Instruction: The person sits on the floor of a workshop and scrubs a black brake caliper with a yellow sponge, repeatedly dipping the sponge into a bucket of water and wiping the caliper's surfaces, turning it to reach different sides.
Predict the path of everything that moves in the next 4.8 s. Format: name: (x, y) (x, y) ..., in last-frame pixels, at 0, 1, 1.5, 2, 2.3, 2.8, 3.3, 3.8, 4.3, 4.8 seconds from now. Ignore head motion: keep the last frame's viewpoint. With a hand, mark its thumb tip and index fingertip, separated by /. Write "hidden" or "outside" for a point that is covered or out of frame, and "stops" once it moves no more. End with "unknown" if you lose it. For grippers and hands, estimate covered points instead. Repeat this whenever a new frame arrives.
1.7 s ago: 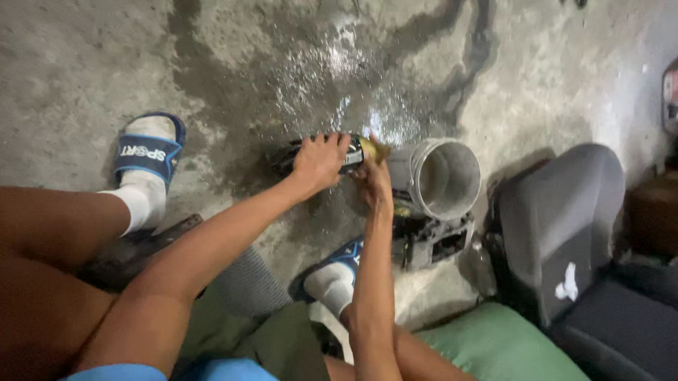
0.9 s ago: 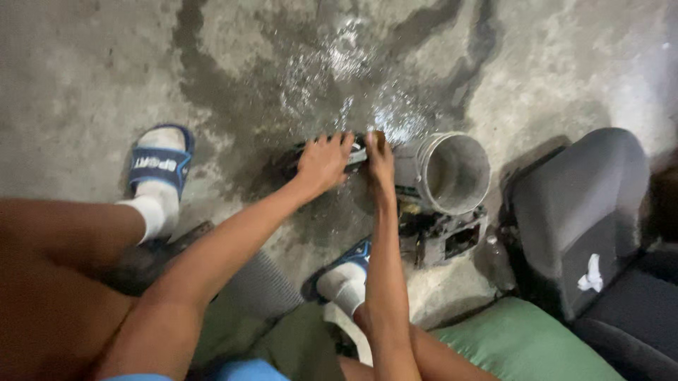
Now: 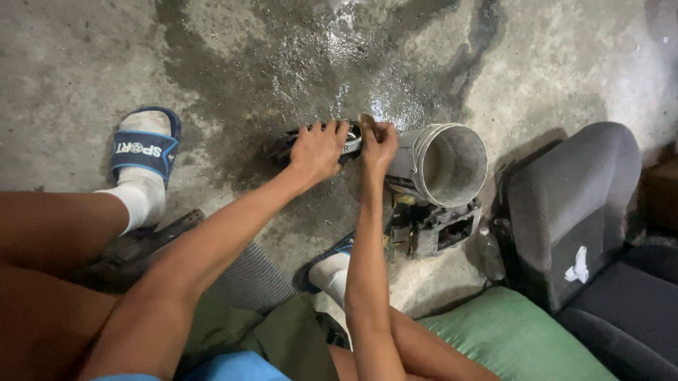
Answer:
black brake caliper: (318, 144) (317, 136) (319, 139) (321, 137) (323, 139) (325, 139) (327, 138) (333, 139) (330, 136) (327, 137)
yellow sponge: (370, 126) (394, 153) (377, 141) (371, 141) (373, 141) (372, 140) hidden hidden hidden (368, 138)
left hand: (336, 165)/(340, 124) (333, 161)/(333, 118) (332, 160)/(332, 117) (336, 160)/(339, 114) (338, 162)/(340, 117) (339, 163)/(343, 118) (344, 157)/(346, 117) (350, 154)/(351, 117) (343, 159)/(345, 116) (338, 154)/(340, 116)
right hand: (366, 123)/(371, 128) (380, 154)/(398, 146) (370, 137)/(374, 136) (370, 135)/(373, 133) (372, 141)/(373, 135) (369, 143)/(368, 137) (376, 139)/(373, 133) (384, 137)/(382, 131) (381, 140)/(379, 130) (368, 137)/(368, 131)

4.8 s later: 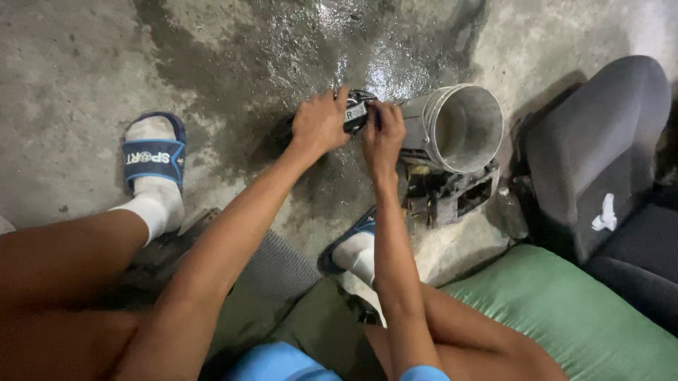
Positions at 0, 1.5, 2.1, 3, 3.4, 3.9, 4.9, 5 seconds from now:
black brake caliper: (331, 116) (313, 110) (317, 112) (316, 114) (317, 112) (314, 114) stops
yellow sponge: (373, 112) hidden hidden hidden hidden (365, 108) (401, 102) (360, 110)
left hand: (344, 133)/(342, 92) (328, 128)/(320, 88) (336, 131)/(325, 90) (331, 129)/(326, 84) (333, 130)/(325, 86) (332, 132)/(324, 91) (336, 137)/(326, 92) (334, 137)/(327, 91)
right hand: (373, 111)/(372, 105) (355, 107)/(356, 95) (361, 112)/(358, 96) (360, 112)/(354, 102) (366, 109)/(360, 97) (370, 110)/(366, 100) (400, 109)/(399, 104) (368, 111)/(364, 99)

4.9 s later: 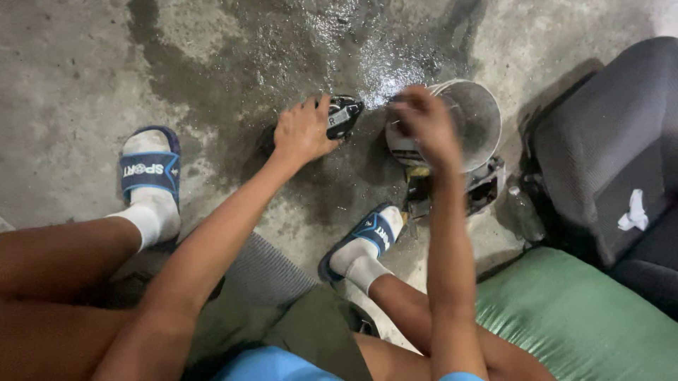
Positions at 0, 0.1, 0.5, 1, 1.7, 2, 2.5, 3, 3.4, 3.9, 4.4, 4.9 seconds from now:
black brake caliper: (315, 122) (312, 123) (322, 123) (333, 125) (332, 124) (329, 124) (325, 122) (325, 121) (325, 122) (322, 121) (324, 124) (334, 124)
yellow sponge: (399, 102) (357, 113) (374, 117) (376, 116) (375, 115) hidden hidden hidden hidden (469, 111) (450, 127) (375, 122)
left hand: (337, 141)/(324, 96) (335, 141)/(325, 95) (345, 140)/(338, 92) (349, 140)/(347, 96) (348, 144)/(343, 97) (348, 142)/(341, 95) (344, 138)/(336, 92) (344, 143)/(338, 96) (345, 140)/(335, 91) (344, 140)/(332, 92) (345, 145)/(333, 94) (348, 137)/(344, 96)
right hand: (399, 109)/(398, 104) (365, 113)/(361, 101) (369, 113)/(374, 106) (377, 124)/(376, 109) (375, 116)/(372, 110) (372, 118)/(369, 107) (370, 120)/(364, 108) (371, 115)/(368, 105) (370, 119)/(367, 110) (463, 108)/(463, 104) (439, 118)/(436, 122) (374, 118)/(373, 109)

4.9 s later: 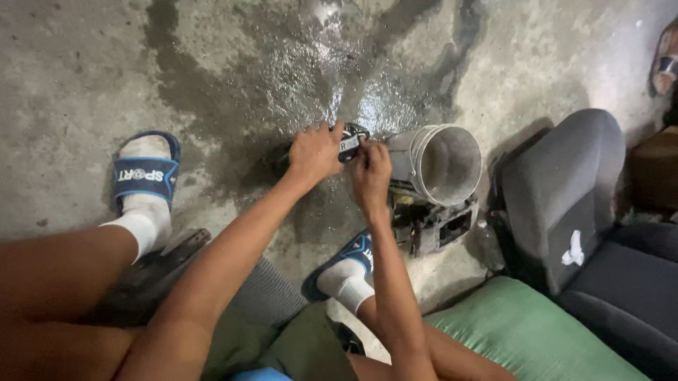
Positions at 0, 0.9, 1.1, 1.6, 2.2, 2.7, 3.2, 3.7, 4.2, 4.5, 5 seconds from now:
black brake caliper: (324, 147) (324, 146) (322, 146) (323, 146) (320, 144) (319, 146) (318, 146) (314, 143) (320, 144) (321, 146) (309, 140)
yellow sponge: (364, 150) (365, 146) (365, 141) (361, 145) (361, 141) (361, 146) (358, 144) (359, 139) (364, 141) (399, 144) (411, 151)
left hand: (337, 161)/(337, 122) (340, 162)/(337, 123) (338, 161)/(336, 122) (331, 167)/(334, 127) (338, 159)/(334, 120) (335, 165)/(333, 120) (333, 159)/(331, 118) (335, 161)/(329, 117) (335, 156)/(333, 118) (336, 165)/(334, 117) (328, 163)/(322, 115)
right hand: (364, 146)/(363, 138) (369, 140)/(367, 137) (368, 140)/(365, 136) (366, 142)/(364, 137) (365, 138)/(361, 136) (364, 141)/(361, 137) (358, 140)/(356, 136) (358, 135)/(356, 131) (361, 138)/(360, 136) (398, 140)/(397, 136) (418, 149)/(424, 150)

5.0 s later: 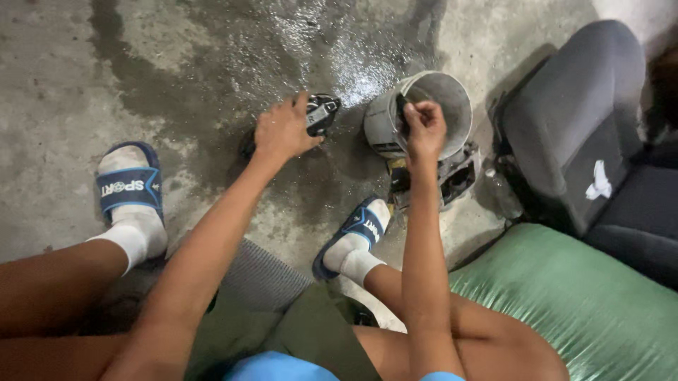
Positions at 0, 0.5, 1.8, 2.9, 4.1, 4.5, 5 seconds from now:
black brake caliper: (295, 122) (282, 121) (311, 128) (310, 129) (306, 122) (301, 125) (297, 125)
yellow sponge: (404, 111) (354, 117) (362, 107) (359, 111) (349, 118) (348, 98) (342, 97)
left hand: (319, 141)/(302, 92) (307, 139)/(288, 90) (339, 145)/(325, 98) (336, 145)/(321, 101) (326, 137)/(313, 96) (325, 138)/(312, 101) (322, 141)/(308, 96)
right hand: (410, 107)/(416, 107) (361, 117)/(366, 115) (355, 108)/(355, 101) (354, 110)/(356, 108) (342, 99)/(348, 101) (332, 89)/(335, 90) (332, 88)/(335, 85)

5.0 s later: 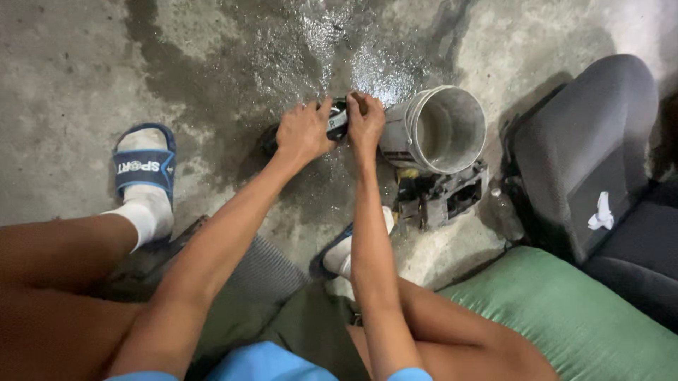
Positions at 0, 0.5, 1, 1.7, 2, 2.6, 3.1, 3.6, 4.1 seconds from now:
yellow sponge: (358, 103) (352, 109) (346, 95) (350, 101) (350, 107) (347, 105) (445, 93) (429, 127) (432, 110)
right hand: (349, 93)/(352, 90) (342, 106)/(343, 104) (342, 93)/(341, 89) (340, 93)/(343, 107) (338, 90)/(341, 98) (334, 93)/(332, 86) (455, 76)/(447, 78) (425, 121)/(429, 118) (434, 107)/(430, 101)

